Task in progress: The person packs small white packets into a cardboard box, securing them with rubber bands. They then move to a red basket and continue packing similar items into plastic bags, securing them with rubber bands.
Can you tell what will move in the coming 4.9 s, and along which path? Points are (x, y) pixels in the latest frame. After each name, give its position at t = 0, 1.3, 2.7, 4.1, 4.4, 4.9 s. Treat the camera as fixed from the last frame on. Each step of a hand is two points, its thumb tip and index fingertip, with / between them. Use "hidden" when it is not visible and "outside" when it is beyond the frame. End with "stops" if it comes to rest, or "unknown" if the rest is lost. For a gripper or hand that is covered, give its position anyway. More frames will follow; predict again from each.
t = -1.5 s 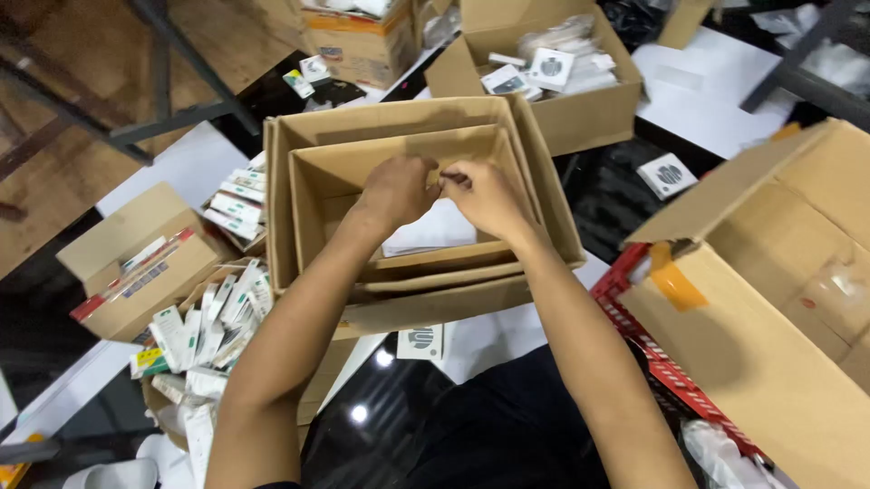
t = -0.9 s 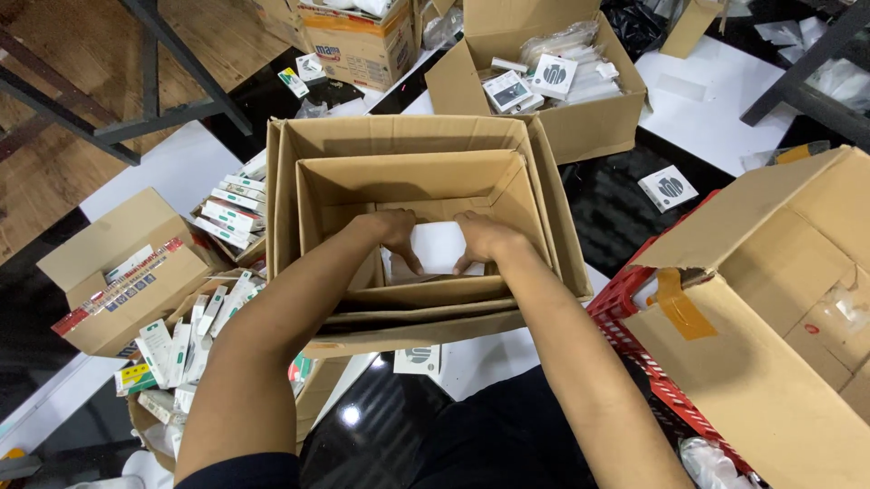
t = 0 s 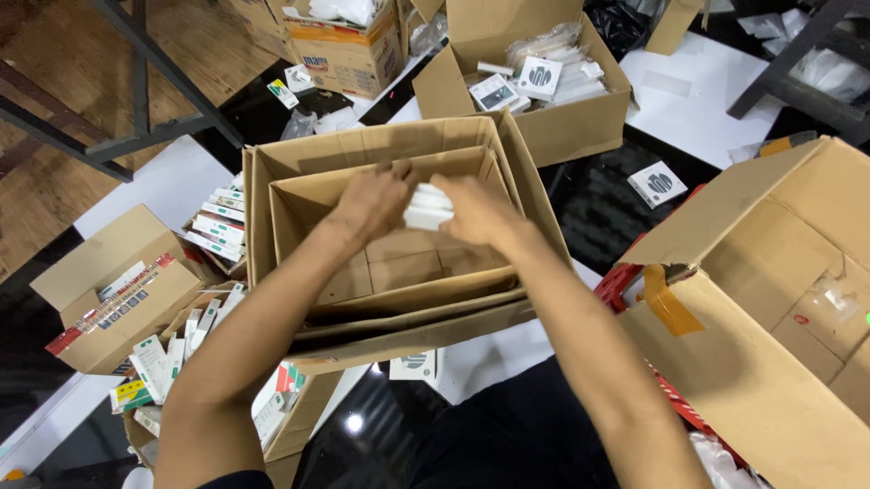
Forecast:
large open cardboard box: (782, 312) (846, 340) (808, 336) stops
loose pile of white packets: (428, 206) outside outside outside outside outside
red rubber band: (802, 319) (802, 319) (783, 313) hidden hidden hidden
left hand: (397, 222)/(410, 180) (696, 351)/(715, 337) (766, 309)/(770, 304) (798, 314)/(798, 301) (796, 316)/(792, 304) (800, 317)/(792, 308)
right hand: (445, 227)/(434, 194) outside outside outside outside outside

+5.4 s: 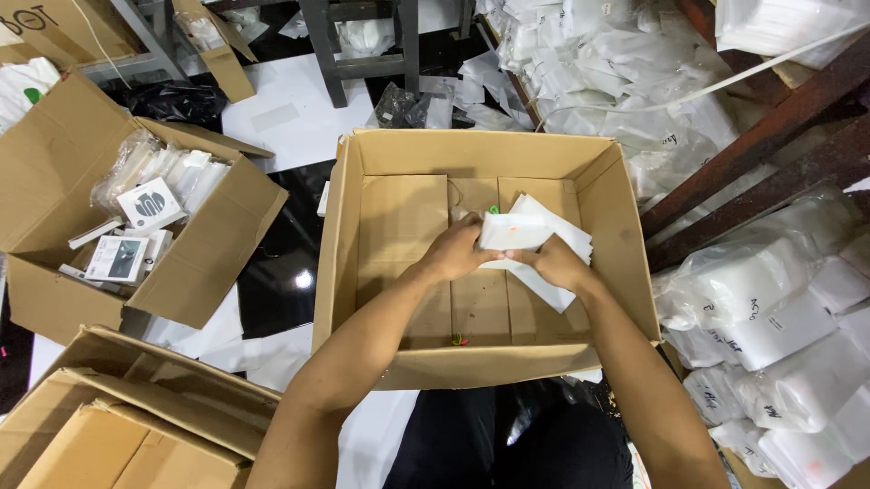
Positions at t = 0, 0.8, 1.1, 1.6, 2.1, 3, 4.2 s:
stack of white packets with orange mark: (514, 234) (504, 260) (457, 206) (428, 212) (457, 257) (456, 273) (456, 273)
red rubber band: hidden hidden hidden hidden (525, 189) (490, 202) (486, 203)
left hand: (503, 256)/(486, 237) (503, 275)/(519, 238) (463, 197)/(478, 186) (449, 208)/(437, 199) (468, 277)/(477, 234) (490, 209)/(490, 200) (479, 209)/(482, 202)
right hand: (514, 258)/(519, 238) (514, 272)/(505, 258) (502, 214)/(492, 210) (458, 257)/(460, 251) (529, 197)/(529, 189) (496, 208)/(493, 202) (495, 208)/(493, 206)

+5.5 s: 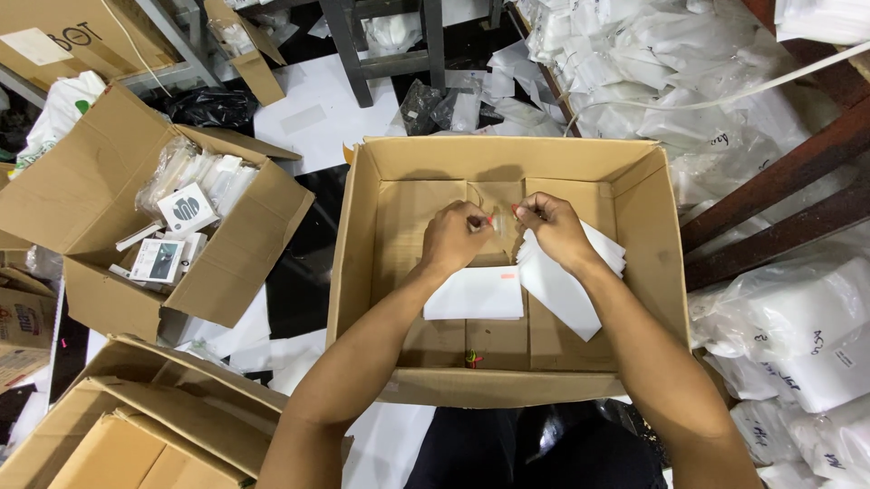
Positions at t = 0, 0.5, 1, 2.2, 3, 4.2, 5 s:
stack of white packets with orange mark: (473, 292) (473, 292) (473, 292) (477, 290) (481, 283) (482, 213) (515, 197)
red rubber band: (508, 213) (508, 218) (492, 206) (517, 209) (517, 213) hidden (525, 233)
left hand: (486, 227)/(483, 223) (499, 226)/(508, 223) (472, 194)/(476, 190) (482, 321)/(492, 261) (484, 313)/(492, 261) (495, 233)/(486, 211) (498, 250)/(473, 209)
right hand: (520, 215)/(516, 215) (514, 223)/(510, 221) (522, 223)/(515, 228) (520, 225)/(518, 208) (520, 229)/(521, 211) (500, 244)/(510, 204) (510, 206)/(516, 211)

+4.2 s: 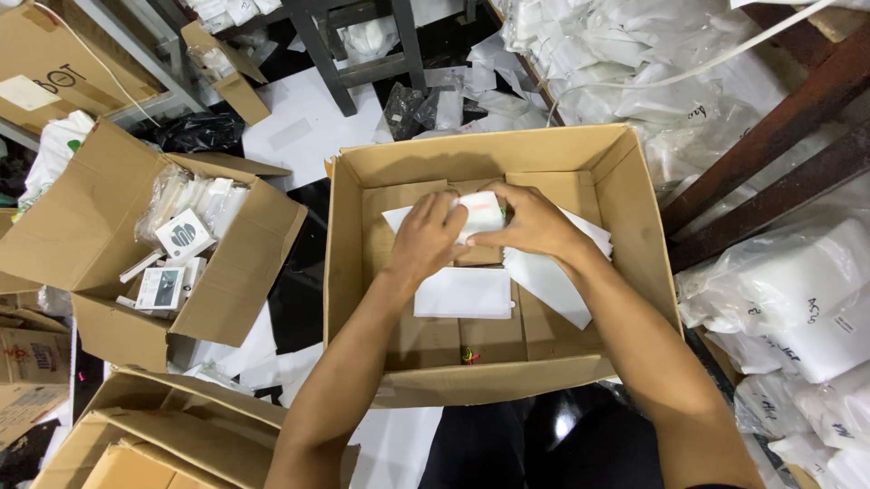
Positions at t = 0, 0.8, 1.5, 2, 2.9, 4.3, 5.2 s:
stack of white packets with orange mark: (455, 216) (486, 196) (472, 172) (581, 227) outside outside outside
red rubber band: hidden (500, 230) (470, 195) (583, 248) outside hidden hidden
left hand: (473, 234)/(460, 213) (476, 250)/(447, 213) (497, 217)/(427, 144) (558, 258)/(553, 202) outside (481, 314)/(482, 263) (454, 295)/(467, 278)
right hand: (476, 244)/(482, 204) (482, 205)/(489, 210) (483, 200)/(494, 186) (608, 255)/(598, 232) outside (519, 287)/(545, 245) (544, 291)/(569, 241)

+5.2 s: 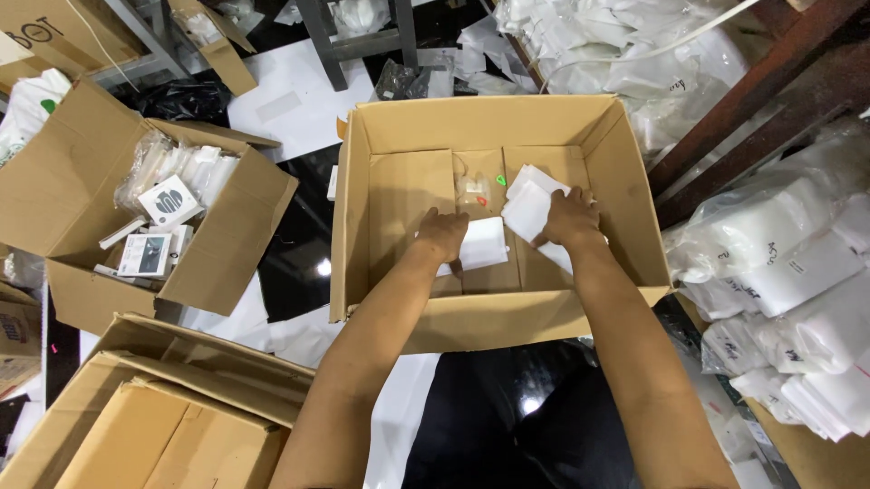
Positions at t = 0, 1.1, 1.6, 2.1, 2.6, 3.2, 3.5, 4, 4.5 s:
stack of white packets: (465, 246) (478, 193) (486, 199) (483, 244) (473, 265) stops
red rubber band: (481, 201) hidden hidden hidden (478, 200) (468, 185) (472, 178) (472, 172) (469, 187)
left hand: (449, 248)/(462, 233) (488, 214)/(464, 184) (481, 220)/(472, 197) (490, 249)/(487, 225) (481, 271)/(476, 241) (465, 186)/(469, 183) (466, 183)/(467, 179) (448, 174)/(442, 170) (476, 194)/(468, 188)
right hand: (536, 247)/(561, 200) (495, 198)/(490, 185) (491, 215)/(497, 194) (515, 142)/(514, 147) (478, 208)/(481, 202) (472, 192)/(472, 182) (474, 186)/(473, 179) (487, 161)/(491, 168) (481, 174)/(477, 179)

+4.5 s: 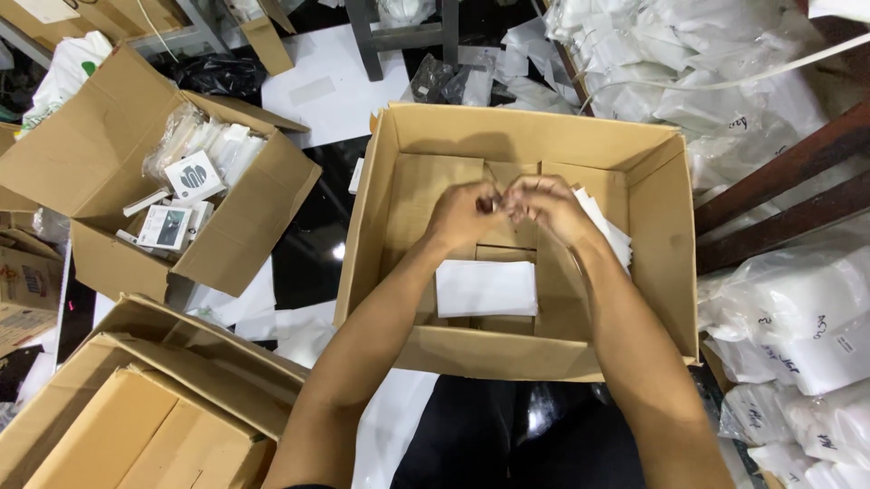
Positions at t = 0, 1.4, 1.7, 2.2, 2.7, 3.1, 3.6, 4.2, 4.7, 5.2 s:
stack of white packets: (485, 288) (507, 227) (506, 220) (516, 206) (522, 185) (504, 165) (498, 163) (504, 191) (495, 195) (559, 201)
red rubber band: (500, 204) hidden hidden hidden hidden (508, 180) (505, 192) (502, 206) (492, 212) (553, 198)
left hand: (507, 213)/(499, 206) (489, 233)/(496, 206) (489, 235)/(497, 200) (486, 218)/(485, 212) (504, 209)/(471, 204) (507, 179)/(478, 176) (500, 178)/(486, 153) (499, 199)/(483, 180) (478, 212)/(467, 187) (541, 195)/(527, 185)
right hand: (515, 195)/(510, 200) (519, 222)/(517, 218) (520, 222)/(520, 197) (512, 217)/(520, 185) (531, 201)/(543, 198) (527, 163)/(540, 165) (519, 167)/(509, 159) (516, 211)/(518, 198) (513, 215)/(512, 203) (578, 208)/(578, 206)

